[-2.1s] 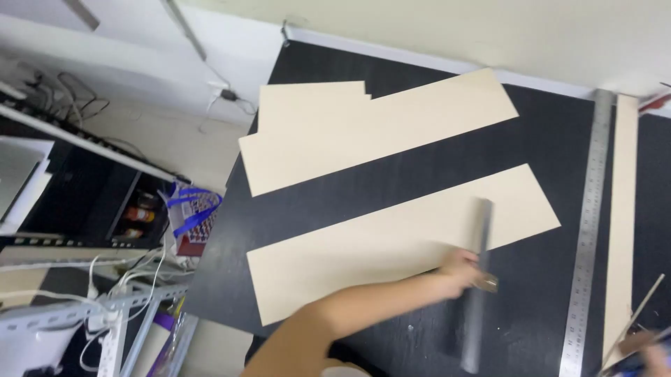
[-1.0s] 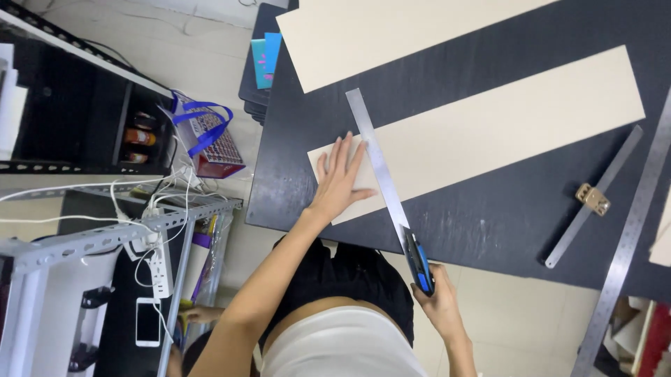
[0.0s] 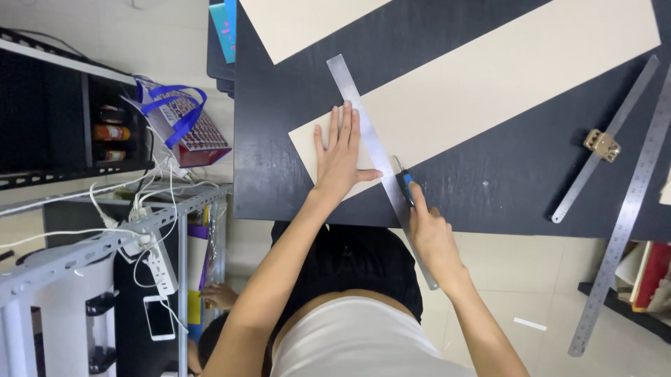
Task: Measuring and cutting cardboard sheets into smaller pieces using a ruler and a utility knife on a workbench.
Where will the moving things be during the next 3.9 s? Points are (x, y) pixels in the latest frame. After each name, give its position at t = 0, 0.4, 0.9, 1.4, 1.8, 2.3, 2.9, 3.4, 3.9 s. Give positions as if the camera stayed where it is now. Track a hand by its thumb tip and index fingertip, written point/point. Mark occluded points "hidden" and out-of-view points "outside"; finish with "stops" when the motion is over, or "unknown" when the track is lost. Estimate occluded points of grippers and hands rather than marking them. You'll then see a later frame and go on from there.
steel ruler: (382, 172) (380, 153) (381, 148) (380, 147) (390, 165) stops
blue and black utility knife: (407, 185) (405, 177) (404, 174) (405, 174) (395, 114) (374, 107) (417, 197) (372, 112) (412, 191)
right hand: (413, 212)/(409, 185) (420, 213)/(410, 184) (419, 216)/(410, 185) (419, 212)/(412, 184) (409, 148)/(398, 113) (388, 137)/(381, 104) (435, 223)/(421, 189) (386, 141)/(377, 110) (434, 229)/(419, 197)

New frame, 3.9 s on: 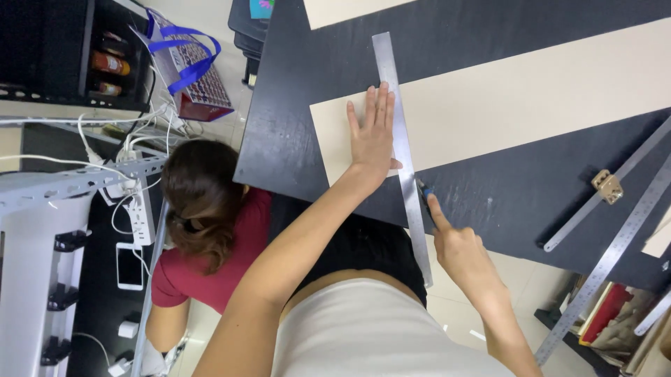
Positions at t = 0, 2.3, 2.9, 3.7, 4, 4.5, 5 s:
steel ruler: (404, 162) (548, 107) (467, 131) (367, 163) (362, 174) (361, 168) (360, 162)
blue and black utility knife: (427, 195) (538, 236) (500, 249) (435, 245) (417, 230) (382, 179) (379, 174)
long beige cardboard strip: (498, 102) (537, 101) stops
beige cardboard rectangle: hidden hidden (363, 125) (345, 122) (342, 117) stops
beige cardboard rectangle: hidden outside (356, 44) outside outside hidden hidden
left hand: (397, 169)/(390, 98) outside (239, 88)/(256, 98) (349, 123)/(335, 81) (358, 170)/(334, 96) (354, 171)/(334, 95) (361, 171)/(333, 93)
right hand: (440, 236)/(432, 202) (499, 224)/(509, 229) (465, 240)/(479, 244) (403, 258)/(412, 258) (400, 247)/(415, 250) (389, 209)/(386, 179) (384, 211)/(386, 179)

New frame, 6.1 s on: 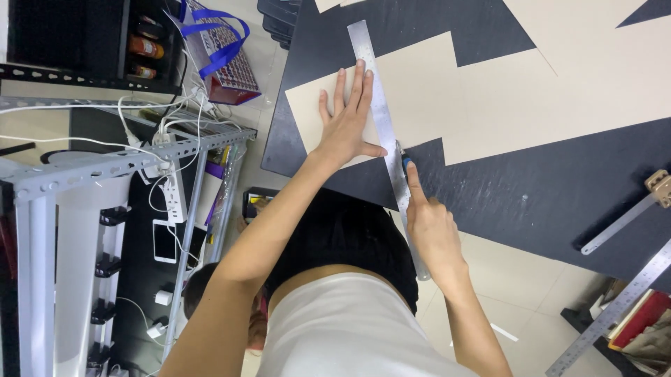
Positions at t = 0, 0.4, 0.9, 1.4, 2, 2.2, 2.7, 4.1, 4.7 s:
steel ruler: (390, 150) (390, 150) (391, 149) (391, 149) (390, 153) (391, 152) (388, 147) (389, 155) (400, 174)
blue and black utility knife: (406, 162) (404, 161) (402, 160) (401, 160) (403, 138) (382, 81) (397, 165) (486, 84) outside
beige cardboard rectangle: (372, 102) (370, 100) (369, 101) (369, 102) (371, 105) (370, 106) (371, 105) (370, 98) (334, 124)
right hand: (415, 203)/(412, 166) (411, 202)/(410, 165) (412, 203)/(409, 165) (411, 204)/(407, 165) (409, 157)/(406, 117) (387, 110)/(386, 71) (409, 206)/(404, 168) (464, 117)/(480, 115) (585, 24)/(611, 17)

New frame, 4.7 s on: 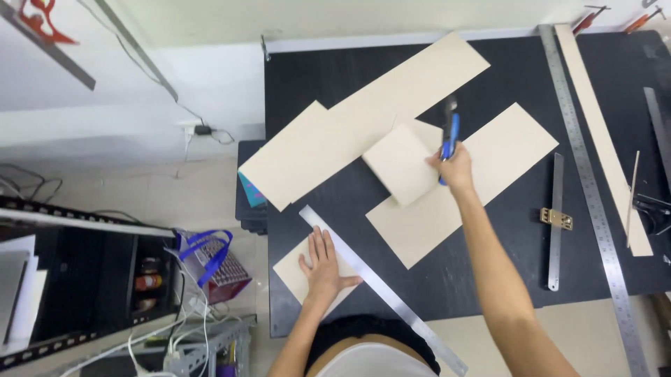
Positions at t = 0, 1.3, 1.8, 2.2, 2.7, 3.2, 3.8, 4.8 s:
steel ruler: (381, 289) (379, 279) (379, 279) (362, 258) (387, 275) (387, 235) (351, 273) (350, 262)
blue and black utility knife: (450, 138) (572, 284) (549, 271) (424, 290) (469, 332) (466, 316) (430, 308) (370, 273)
beige cardboard rectangle: (317, 274) (321, 277) (326, 274) (277, 199) (417, 150) stops
beige cardboard rectangle: (297, 154) (297, 154) (297, 154) (297, 154) (304, 153) (315, 222) (331, 248) (333, 245)
beige cardboard square: (405, 163) (543, 238) (522, 241) stops
left hand: (362, 285)/(326, 232) (299, 282)/(281, 271) (307, 286)/(290, 274) (244, 204)/(242, 202) (289, 165)/(248, 163) (265, 250)/(244, 243) (343, 267)/(320, 235) (357, 273)/(318, 234)
right hand: (430, 159)/(439, 152) (547, 263)/(564, 271) (539, 263)/(554, 264) (408, 317)/(429, 308) (440, 344)/(451, 346) (438, 321)/(448, 320) (420, 325)/(430, 328) (390, 299)/(372, 275)

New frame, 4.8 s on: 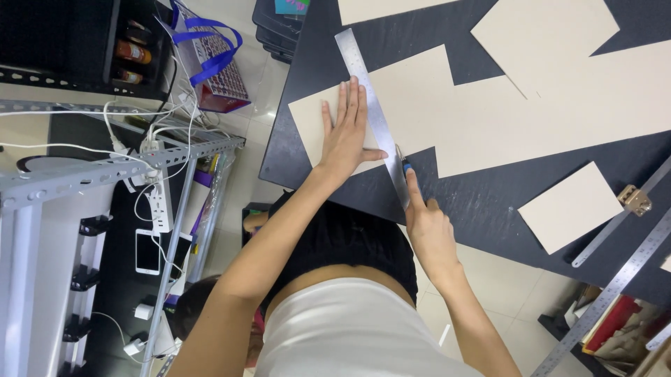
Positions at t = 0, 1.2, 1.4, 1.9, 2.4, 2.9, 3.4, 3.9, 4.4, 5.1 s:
steel ruler: (385, 142) (384, 137) (384, 137) (388, 152) (386, 149) (385, 152) (384, 150) (394, 158) (401, 173) (473, 142)
blue and black utility knife: (406, 168) (404, 165) (403, 165) (389, 96) (386, 119) (386, 83) (398, 160) (483, 82) (597, 261) (491, 269)
beige cardboard rectangle: (372, 112) (371, 110) (369, 111) (369, 111) (369, 114) (368, 115) (369, 115) (349, 122) (344, 132) (416, 84)
beige cardboard square: hidden hidden hidden hidden hidden hidden hidden (416, 99) (536, 196) (536, 196)
left hand: (386, 158)/(364, 88) (386, 160)/(368, 83) (385, 159)/(368, 83) (385, 157)/(365, 85) (379, 155)/(365, 86) (380, 155)/(363, 86) (380, 155)/(363, 86) (383, 155)/(366, 81) (376, 154)/(375, 90) (413, 48)/(425, 22)
right hand: (414, 206)/(408, 172) (412, 207)/(408, 171) (411, 208)/(407, 172) (396, 127)/(393, 91) (399, 157)/(391, 123) (397, 112)/(391, 79) (409, 202)/(400, 166) (441, 111)/(469, 110) (552, 252)/(572, 268) (461, 255)/(466, 256)

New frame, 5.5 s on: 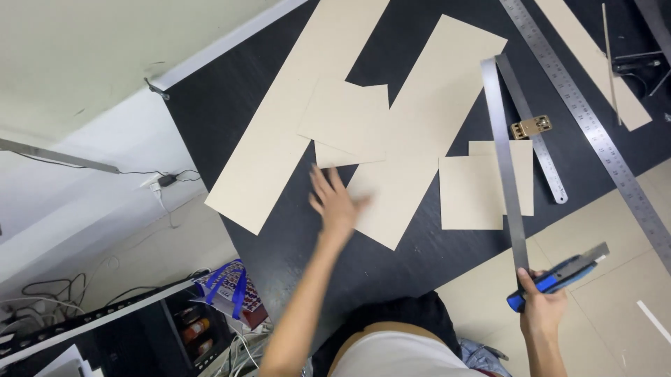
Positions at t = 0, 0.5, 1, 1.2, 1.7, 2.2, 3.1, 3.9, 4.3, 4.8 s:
steel ruler: (505, 168) (485, 190) (472, 179) (422, 221) (365, 272) (355, 280) (352, 263) (350, 262) (362, 272) (358, 271)
blue and black utility knife: (556, 278) (600, 272) (578, 287) (537, 290) (469, 306) (385, 289) (378, 281) (376, 282) (324, 249) (371, 286)
long beige cardboard strip: (423, 131) (413, 141) (344, 238) (338, 258) (330, 279) (332, 275) stops
left hand: (376, 196)/(330, 168) (346, 214)/(348, 205) (256, 302)/(263, 298) (254, 338)/(261, 334) (245, 359)/(235, 340) (360, 285)/(312, 260) (374, 277)/(317, 249) (374, 279)/(317, 247) (372, 277)/(316, 245) (368, 279)/(315, 247)
right hand: (522, 270)/(538, 275) (554, 269)/(573, 274) (536, 277)/(553, 281) (499, 292)/(517, 293) (446, 323)/(456, 319) (396, 304)/(382, 279) (403, 305)/(383, 277) (400, 305)/(381, 279) (341, 263)/(325, 242) (403, 307)/(374, 281)

